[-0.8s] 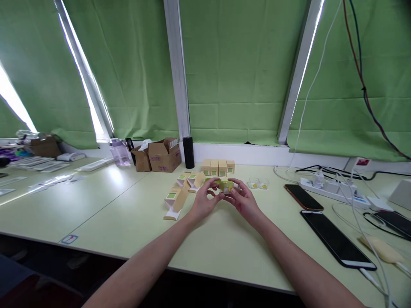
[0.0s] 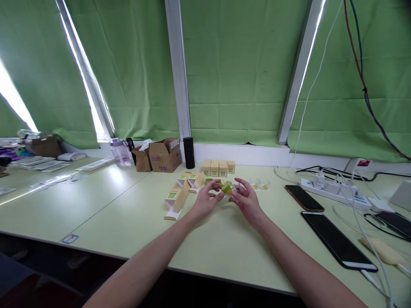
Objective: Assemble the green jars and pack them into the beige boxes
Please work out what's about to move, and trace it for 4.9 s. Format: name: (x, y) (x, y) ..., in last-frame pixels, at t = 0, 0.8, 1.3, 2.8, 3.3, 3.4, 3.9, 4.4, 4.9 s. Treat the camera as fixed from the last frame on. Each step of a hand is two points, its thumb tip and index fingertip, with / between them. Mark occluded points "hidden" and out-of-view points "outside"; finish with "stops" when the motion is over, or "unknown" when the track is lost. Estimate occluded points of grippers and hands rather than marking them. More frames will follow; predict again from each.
clear jar with green lid: (227, 188) (222, 194) (223, 201) stops
small beige cardboard box: (176, 201) (176, 201) (176, 201) (177, 206) (188, 186) (195, 179) (230, 177) (227, 187) (224, 186)
left hand: (224, 193)/(221, 182) (223, 199)/(223, 187) (224, 205)/(224, 195) (188, 189)/(183, 176) (186, 194)/(184, 179) (195, 189)/(192, 173) (225, 190)/(230, 172) (218, 191)/(218, 173) (217, 193)/(218, 188)
right hand: (232, 192)/(236, 180) (231, 197)/(235, 182) (238, 194)/(239, 184) (238, 193)/(239, 185) (236, 188)/(237, 184) (234, 188)/(234, 184) (227, 188)/(231, 182) (232, 194)/(233, 179) (237, 195)/(230, 189)

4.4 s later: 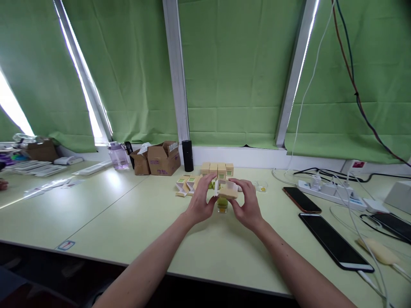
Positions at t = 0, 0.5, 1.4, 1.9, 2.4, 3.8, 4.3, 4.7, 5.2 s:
left hand: (217, 195)/(217, 176) (216, 196)/(217, 191) (217, 191)/(209, 176) (215, 188)/(210, 178) (220, 196)/(221, 183) (220, 195)/(221, 186) (219, 196)/(221, 186) (219, 199)/(223, 183) (227, 205)/(223, 180)
right hand: (231, 197)/(232, 182) (236, 198)/(229, 192) (229, 197)/(233, 181) (230, 193)/(228, 184) (233, 191)/(229, 182) (227, 194)/(229, 184) (228, 194)/(228, 184) (229, 192)/(230, 182) (230, 191)/(232, 181)

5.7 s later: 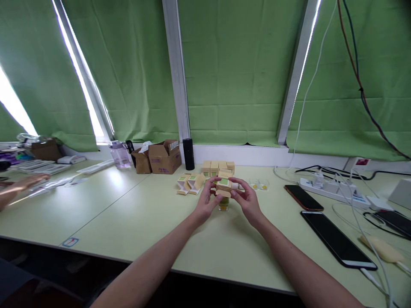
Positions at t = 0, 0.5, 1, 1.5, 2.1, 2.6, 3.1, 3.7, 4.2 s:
small beige cardboard box: (223, 186) (222, 186) (221, 186) (223, 187) (224, 185) (223, 185) (223, 184) (221, 180) (212, 178)
left hand: (222, 195)/(220, 180) (220, 193)/(218, 181) (220, 192)/(217, 182) (221, 191)/(219, 183) (221, 190)/(219, 185) (221, 190)/(219, 186) (221, 191)/(219, 183) (222, 193)/(218, 181) (217, 187)/(208, 177)
right hand: (231, 191)/(230, 180) (229, 194)/(229, 181) (227, 196)/(228, 182) (226, 196)/(229, 182) (227, 193)/(229, 182) (228, 192)/(229, 183) (227, 192)/(229, 180) (224, 197)/(225, 179) (224, 205)/(223, 181)

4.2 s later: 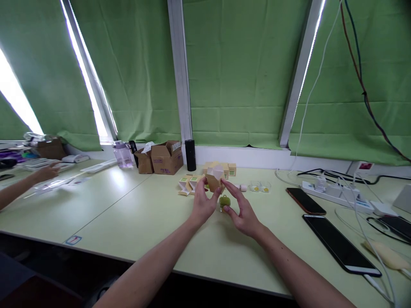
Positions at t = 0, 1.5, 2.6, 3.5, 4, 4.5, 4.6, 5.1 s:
clear jar with green lid: (225, 204) (233, 201) (234, 200) (235, 199) (236, 182) (233, 186) (233, 187) (230, 190)
small beige cardboard box: (214, 180) (218, 199) (221, 204) (223, 205) (225, 208) stops
left hand: (219, 188)/(210, 178) (211, 191)/(212, 189) (210, 194)/(215, 186) (211, 199)/(218, 187) (213, 200)/(221, 188) stops
right hand: (226, 206)/(225, 182) (237, 204)/(235, 195) (238, 204)/(235, 193) (239, 203)/(235, 193) (239, 186)/(242, 176) (234, 191)/(237, 179) (234, 192)/(237, 180) (234, 196)/(233, 186)

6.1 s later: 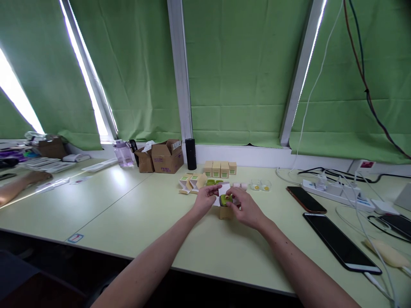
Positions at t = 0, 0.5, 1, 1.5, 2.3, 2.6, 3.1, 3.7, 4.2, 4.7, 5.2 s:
left hand: (214, 201)/(223, 187) (214, 201)/(223, 187) (214, 201)/(223, 187) (214, 201)/(223, 187) (215, 197)/(223, 187) (219, 198)/(223, 187) (225, 197)/(222, 188) stops
right hand: (230, 203)/(227, 200) (229, 199)/(227, 201) (227, 199)/(225, 202) (229, 199)/(225, 203) (238, 195)/(235, 188) (240, 200)/(235, 189) (241, 201)/(235, 188) (237, 200)/(234, 188) (230, 197)/(233, 190) stops

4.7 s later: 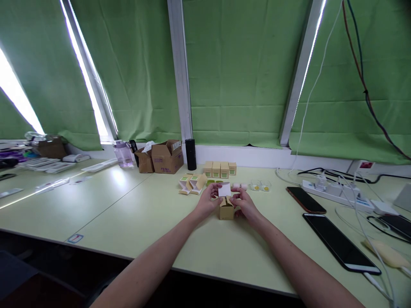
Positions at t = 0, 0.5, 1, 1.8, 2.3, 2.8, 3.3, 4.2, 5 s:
left hand: (225, 200)/(222, 188) (224, 200)/(222, 188) (224, 199)/(218, 189) (224, 199)/(223, 198) (219, 197)/(221, 197) (223, 203)/(222, 204) (221, 205)/(221, 206) (221, 210)/(220, 211) (216, 196)/(221, 197)
right hand: (228, 198)/(232, 192) (228, 199)/(231, 192) (228, 199)/(230, 193) (234, 197)/(232, 195) (233, 201)/(233, 201) (234, 205)/(232, 205) (234, 206)/(233, 206) (235, 209)/(234, 211) (237, 208)/(232, 200)

